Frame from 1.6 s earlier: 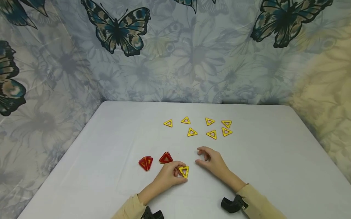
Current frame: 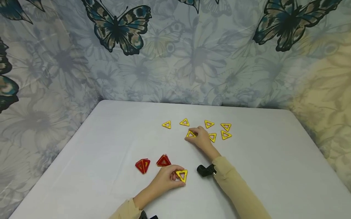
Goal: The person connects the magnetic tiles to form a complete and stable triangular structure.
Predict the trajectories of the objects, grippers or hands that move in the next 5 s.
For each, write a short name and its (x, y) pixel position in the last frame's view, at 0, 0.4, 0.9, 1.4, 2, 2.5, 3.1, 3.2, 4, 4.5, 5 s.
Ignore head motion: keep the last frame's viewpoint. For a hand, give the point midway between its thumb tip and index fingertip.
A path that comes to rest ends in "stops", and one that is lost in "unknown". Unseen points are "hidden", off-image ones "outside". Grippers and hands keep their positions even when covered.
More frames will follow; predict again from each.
yellow and red triangular magnetic tile: (190, 134) (191, 137) (194, 147) (196, 165) (194, 177) (192, 179) stops
right hand: (192, 134) (192, 137) (197, 150) (198, 170) (193, 179) (192, 181) (191, 181) (191, 181) (192, 182) (196, 183) (196, 179)

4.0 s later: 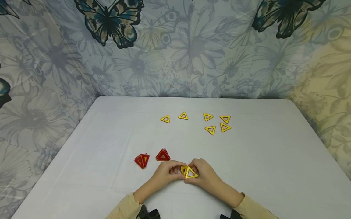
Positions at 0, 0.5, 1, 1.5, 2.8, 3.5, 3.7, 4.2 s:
yellow and red triangular magnetic tile: (211, 130) (211, 130) (211, 130) (211, 130) (210, 130) (210, 134) (210, 136) (208, 144)
right hand: (191, 176) (195, 177) (194, 173) (214, 141) (217, 131) (215, 137) (215, 138) (214, 146)

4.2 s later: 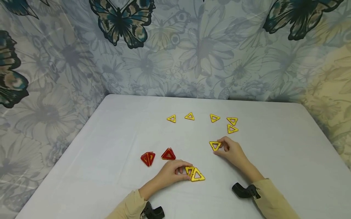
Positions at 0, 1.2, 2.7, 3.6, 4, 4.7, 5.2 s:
yellow and red triangular magnetic tile: (215, 145) (207, 166) (202, 167) (199, 168) (199, 169) (198, 171) (199, 172)
right hand: (221, 148) (212, 169) (207, 170) (207, 174) (206, 175) (205, 176) (204, 178)

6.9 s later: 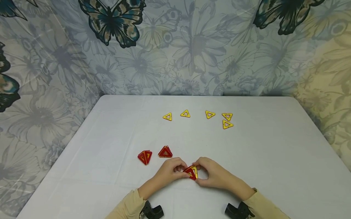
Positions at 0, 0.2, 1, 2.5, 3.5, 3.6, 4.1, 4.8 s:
right hand: (199, 174) (199, 174) (199, 173) (199, 173) (220, 143) (228, 137) (236, 126) (231, 126)

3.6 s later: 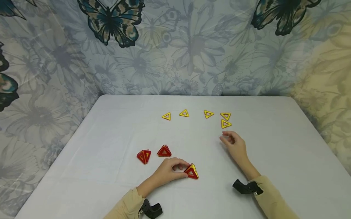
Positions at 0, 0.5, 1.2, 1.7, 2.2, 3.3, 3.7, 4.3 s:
yellow and red triangular magnetic tile: (225, 124) (225, 124) (225, 125) (225, 126) (224, 130) (209, 151) (203, 158) (201, 162)
right hand: (227, 136) (234, 126) (229, 125) (228, 127) (228, 132) (210, 155) (206, 162) (203, 167)

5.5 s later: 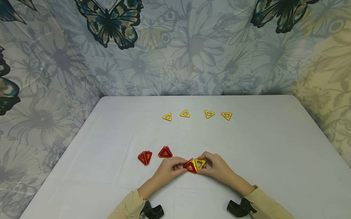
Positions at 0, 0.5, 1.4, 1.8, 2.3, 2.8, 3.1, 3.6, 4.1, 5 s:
yellow and red triangular magnetic tile: (190, 167) (190, 167) (190, 167) (190, 167) (190, 167) (189, 168) (190, 168) (190, 169) (190, 169) (194, 150)
yellow and red triangular magnetic tile: (194, 165) (194, 165) (193, 166) (193, 166) (192, 166) (193, 167) (192, 167) (193, 168) (192, 168) (197, 151)
yellow and red triangular magnetic tile: (189, 163) (189, 164) (188, 163) (189, 164) (189, 164) (188, 164) (189, 164) (189, 165) (189, 165) (196, 148)
yellow and red triangular magnetic tile: (200, 164) (196, 165) (195, 166) (195, 165) (195, 166) (195, 166) (195, 166) (195, 167) (194, 167) (200, 150)
left hand: (193, 167) (193, 168) (193, 168) (193, 168) (193, 167) (193, 168) (193, 168) (193, 170) (191, 170) (198, 155)
right hand: (201, 167) (199, 166) (199, 168) (199, 168) (198, 167) (197, 167) (199, 166) (219, 146) (226, 133) (229, 126)

